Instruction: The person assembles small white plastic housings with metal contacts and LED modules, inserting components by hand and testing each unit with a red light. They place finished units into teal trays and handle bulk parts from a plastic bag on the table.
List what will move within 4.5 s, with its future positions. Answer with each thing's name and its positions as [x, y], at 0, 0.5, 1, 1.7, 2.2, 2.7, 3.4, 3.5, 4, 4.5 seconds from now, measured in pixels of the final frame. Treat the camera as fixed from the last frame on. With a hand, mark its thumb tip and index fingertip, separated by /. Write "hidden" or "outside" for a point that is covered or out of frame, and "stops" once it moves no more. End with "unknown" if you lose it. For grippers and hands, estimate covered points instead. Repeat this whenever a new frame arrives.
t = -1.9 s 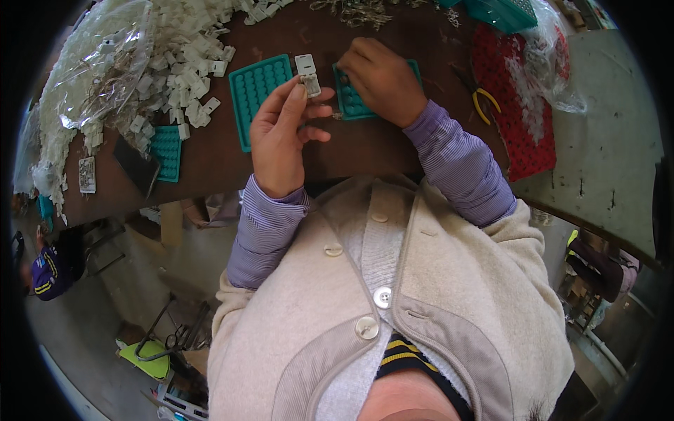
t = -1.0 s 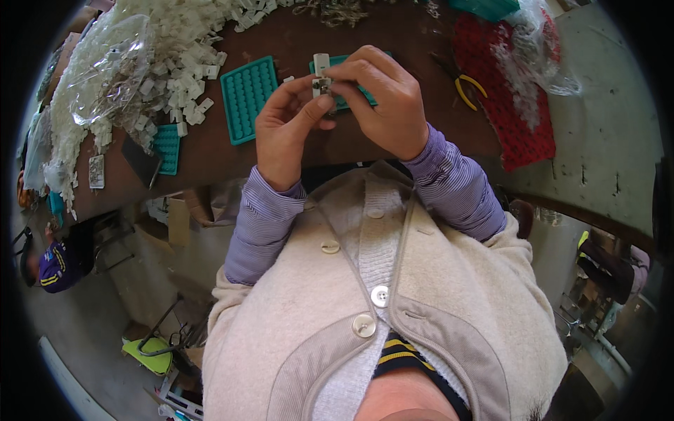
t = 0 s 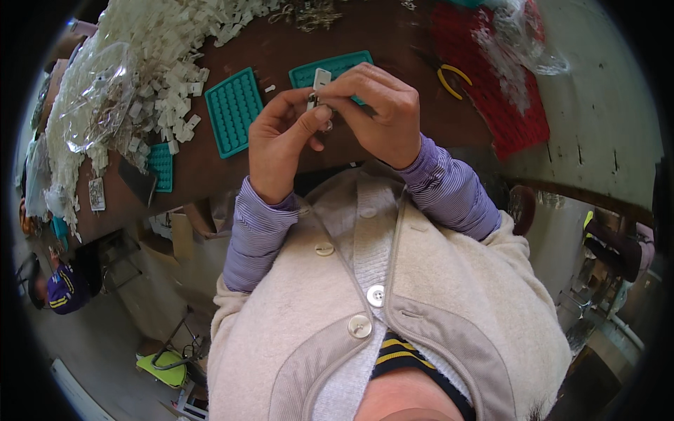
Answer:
small white LED battery housing: [318, 89] [354, 104] [417, 94] [429, 75] [417, 89] [421, 96] [410, 87] [397, 86] [267, 77] hidden
left hand: [321, 110]/[319, 93] [341, 111]/[351, 101] [406, 93]/[410, 97] [420, 73]/[428, 65] [407, 86]/[415, 76] [411, 95]/[424, 84] [394, 79]/[406, 85] [386, 82]/[397, 89] [254, 79]/[257, 71] [51, 125]/[71, 121]
right hand: [330, 98]/[327, 88] [371, 94]/[375, 82] [419, 109]/[436, 109] [490, 64]/[493, 63] [484, 56]/[485, 55] [499, 65]/[499, 65] [424, 89]/[433, 87] [411, 89]/[416, 87] [327, 89]/[320, 80] [148, 74]/[173, 66]

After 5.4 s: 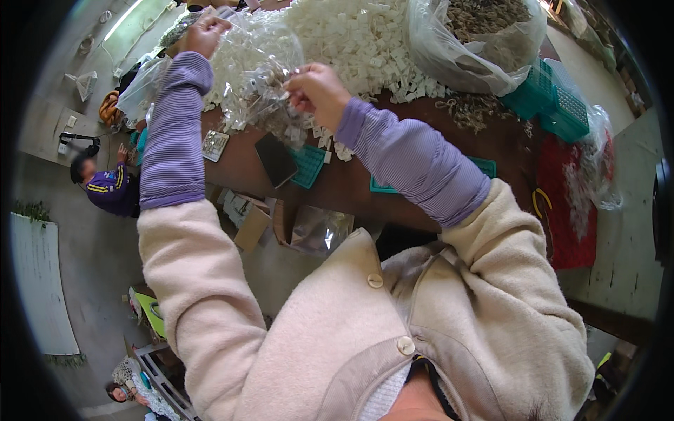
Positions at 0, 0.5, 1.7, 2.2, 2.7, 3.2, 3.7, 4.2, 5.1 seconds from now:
clear bag of assembled LED units: [261, 82] [455, 108] [514, 200] [594, 210] [563, 385] [514, 348] [518, 339] [555, 310] [555, 310]
left hand: [227, 23]/[225, 23] outside [517, 126]/[514, 123] [527, 130]/[527, 126] [535, 261]/[538, 261] [518, 267]/[525, 270] [516, 275]/[520, 277] [508, 269]/[513, 271] [370, 144]/[364, 130]
right hand: [285, 84]/[290, 77] [594, 43]/[585, 21] [510, 194]/[538, 175] [635, 237]/[644, 236] [557, 381]/[556, 382] [502, 356]/[499, 356] [504, 347]/[505, 347] [538, 343]/[535, 342] [485, 207]/[485, 194]

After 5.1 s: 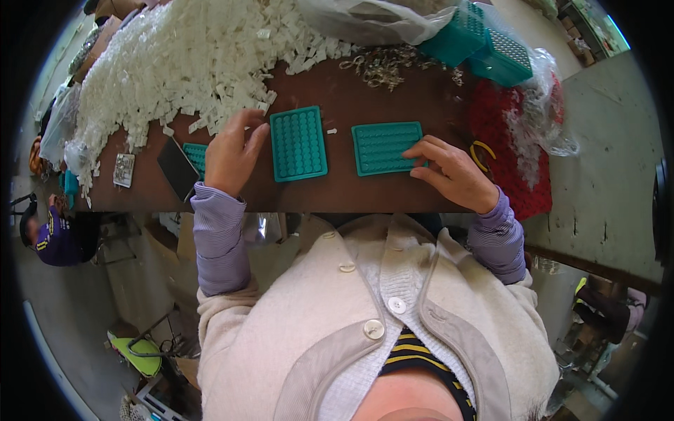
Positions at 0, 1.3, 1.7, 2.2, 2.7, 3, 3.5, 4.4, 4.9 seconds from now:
empty teal battery tray: [389, 147] [400, 166] [404, 169] stops
stack of teal trays with button batteries: [504, 57] [504, 57] [507, 66] [484, 52] [484, 53] [485, 56] [491, 57] [519, 65] [427, 123]
left hand: [266, 129]/[258, 114] [470, 123]/[483, 106] [516, 64]/[537, 61] [498, 63]/[515, 58] [504, 56]/[521, 61] [499, 66]/[514, 61] [501, 60]/[521, 60] [508, 56]/[483, 42] [393, 82]/[430, 103]
right hand: [413, 174]/[410, 158] [423, 194]/[421, 185] [541, 90]/[542, 82] [499, 81]/[503, 70] [506, 80]/[508, 70] [506, 83]/[510, 69] [528, 86]/[521, 78] [547, 86]/[544, 78] [477, 144]/[465, 124]

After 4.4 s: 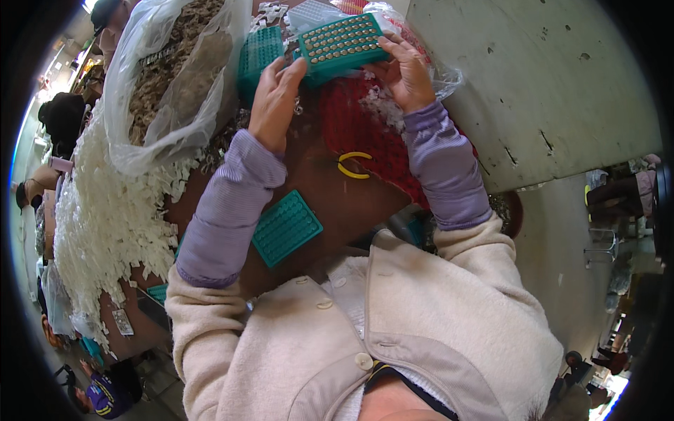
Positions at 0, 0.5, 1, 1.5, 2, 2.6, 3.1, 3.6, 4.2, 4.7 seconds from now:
empty teal battery tray: [284, 228] [284, 228] [284, 228] [284, 228] [284, 228] [284, 228] [284, 228] [286, 169] [258, 254] [253, 206]
stack of teal trays with button batteries: [342, 45] [280, 187] [247, 231] [252, 225] [261, 218] [255, 220] [236, 225] [225, 249] [266, 256] [250, 194]
left hand: [301, 60]/[288, 59] [219, 181]/[262, 168] [219, 240]/[237, 217] [217, 242]/[236, 218] [222, 232]/[243, 212] [217, 236]/[237, 215] [199, 247]/[216, 221] [195, 267]/[209, 242] [232, 259]/[252, 234] [242, 224]/[225, 192]
right hand: [383, 41]/[379, 33] [329, 169]/[314, 154] [285, 205]/[276, 200] [334, 30]/[331, 27] [319, 48]/[311, 45] [306, 41]/[302, 39] [313, 94]/[308, 79] [317, 154]/[301, 147] [266, 236]/[258, 214] [284, 194]/[267, 171]

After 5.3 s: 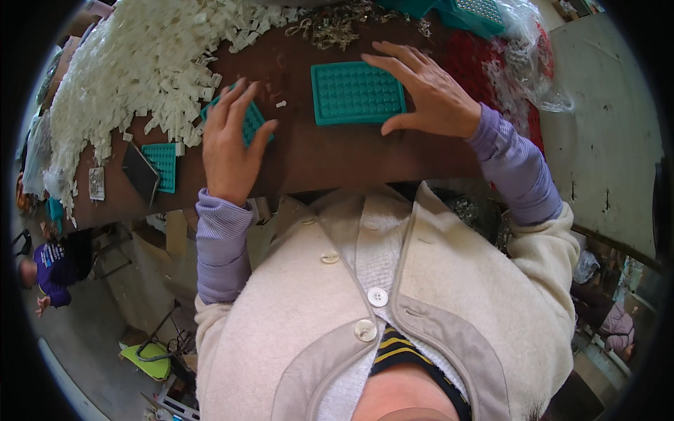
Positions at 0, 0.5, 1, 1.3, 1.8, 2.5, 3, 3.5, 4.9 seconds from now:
empty teal battery tray: [238, 118] [254, 144] [248, 143] [249, 142] [256, 134] [246, 138] [152, 156] [154, 179] hidden
empty teal battery tray: [159, 167] [159, 167] [159, 167] [159, 167] [159, 167] [151, 175] [155, 189] [154, 186] hidden
empty teal battery tray: [358, 92] [369, 59] [248, 148] [248, 139] [254, 132] [244, 136] [151, 154] [153, 178] hidden
black smartphone: [140, 174] [140, 174] [140, 174] [140, 174] [139, 168] [122, 186] [122, 186] [122, 186] hidden
left hand: [270, 124]/[255, 88] [257, 150]/[247, 130] [223, 159]/[216, 143] [243, 151]/[222, 134] [166, 159]/[136, 164] [186, 166]/[173, 157] [175, 196]/[160, 189] [170, 186]/[151, 190] [162, 40]/[138, 49]
right hand: [387, 122]/[372, 58] [380, 82]/[384, 33] [259, 166]/[260, 123] [260, 164]/[260, 123] [267, 153]/[260, 117] [264, 146]/[248, 113] [160, 137]/[151, 124] [177, 168]/[165, 157] [409, 143]/[400, 127]

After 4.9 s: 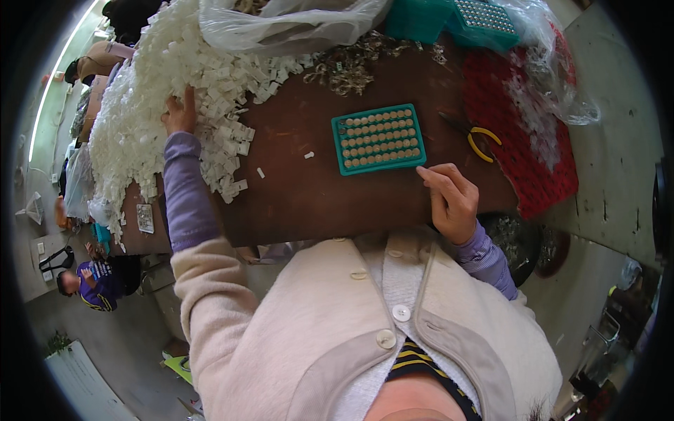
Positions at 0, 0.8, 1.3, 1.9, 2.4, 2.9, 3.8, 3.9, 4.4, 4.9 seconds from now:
large plastic bag of coiled LED wires: [293, 21] [293, 21] outside outside outside outside outside outside outside outside
left hand: [190, 89]/[168, 96] [185, 26]/[174, 12] outside outside outside outside outside outside outside [280, 8]/outside
right hand: [434, 182]/[422, 169] [465, 143]/[451, 128] outside outside outside outside outside outside outside [308, 6]/outside

